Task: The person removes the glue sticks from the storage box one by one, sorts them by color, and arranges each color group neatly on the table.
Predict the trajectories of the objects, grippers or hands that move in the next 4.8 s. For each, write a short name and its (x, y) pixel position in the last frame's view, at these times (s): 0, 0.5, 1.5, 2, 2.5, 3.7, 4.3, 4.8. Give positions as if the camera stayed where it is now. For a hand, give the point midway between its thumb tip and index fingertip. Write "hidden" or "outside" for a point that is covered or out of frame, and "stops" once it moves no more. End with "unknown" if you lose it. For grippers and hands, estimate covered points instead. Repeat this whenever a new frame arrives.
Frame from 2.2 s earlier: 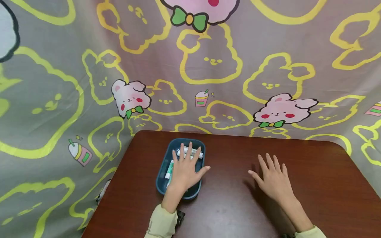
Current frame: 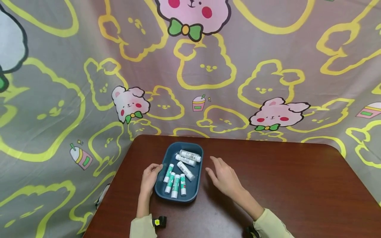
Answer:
white glue stick: (186, 171) (186, 171) (186, 171) (186, 171) (182, 168) (182, 168) (183, 170) (194, 164)
right hand: (209, 163) (199, 164) (188, 167) (184, 167) (181, 167) (184, 170) (181, 168) (193, 161)

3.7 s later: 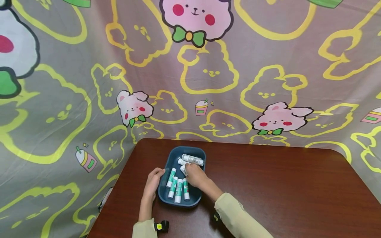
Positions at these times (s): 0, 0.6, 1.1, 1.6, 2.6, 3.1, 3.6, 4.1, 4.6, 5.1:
white glue stick: (185, 171) (185, 173) (196, 168) (222, 168) (242, 172) stops
right hand: (186, 173) (184, 171) (196, 165) (222, 165) (241, 169) (244, 171) (244, 173) stops

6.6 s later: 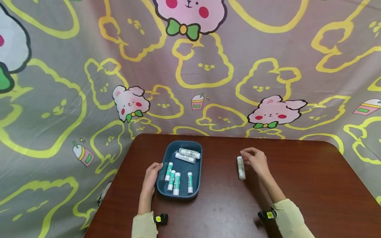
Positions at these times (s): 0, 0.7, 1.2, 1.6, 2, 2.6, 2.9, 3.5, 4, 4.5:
right hand: (242, 151) (234, 150) (228, 149) (224, 148) (219, 147) (213, 146) (210, 148) (203, 150) (199, 152) (195, 153)

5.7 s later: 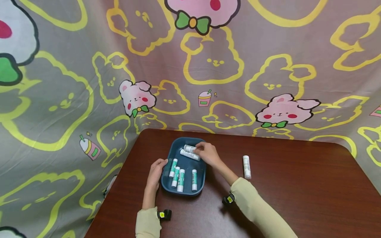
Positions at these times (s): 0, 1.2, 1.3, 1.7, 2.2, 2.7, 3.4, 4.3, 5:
white glue stick: (192, 149) (194, 151) (193, 152) (193, 157) (190, 161) (189, 161) (190, 162) (208, 152) (238, 154)
right hand: (194, 149) (194, 140) (194, 139) (192, 144) (188, 149) (187, 153) (190, 162) (206, 149) (238, 151)

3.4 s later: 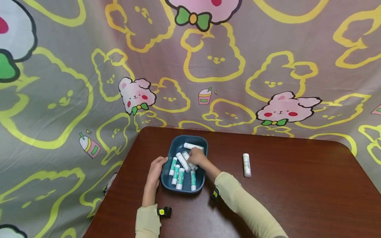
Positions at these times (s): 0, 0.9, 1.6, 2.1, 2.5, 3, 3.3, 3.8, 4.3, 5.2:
white glue stick: (190, 161) (208, 150) (239, 152) (255, 154) (260, 158) (261, 162) (262, 164) (261, 167) stops
right hand: (190, 160) (207, 148) (239, 149) (254, 151) (258, 155) (260, 159) (260, 161) (259, 164) (258, 164) (261, 163)

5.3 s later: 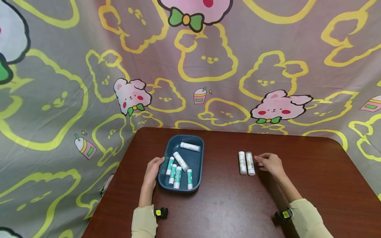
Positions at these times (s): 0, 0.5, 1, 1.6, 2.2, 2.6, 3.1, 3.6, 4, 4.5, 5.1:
right hand: (257, 158) (258, 150) (254, 146) (246, 143) (237, 141) (230, 141) (223, 140) (218, 140) (213, 141) (209, 143) (205, 144)

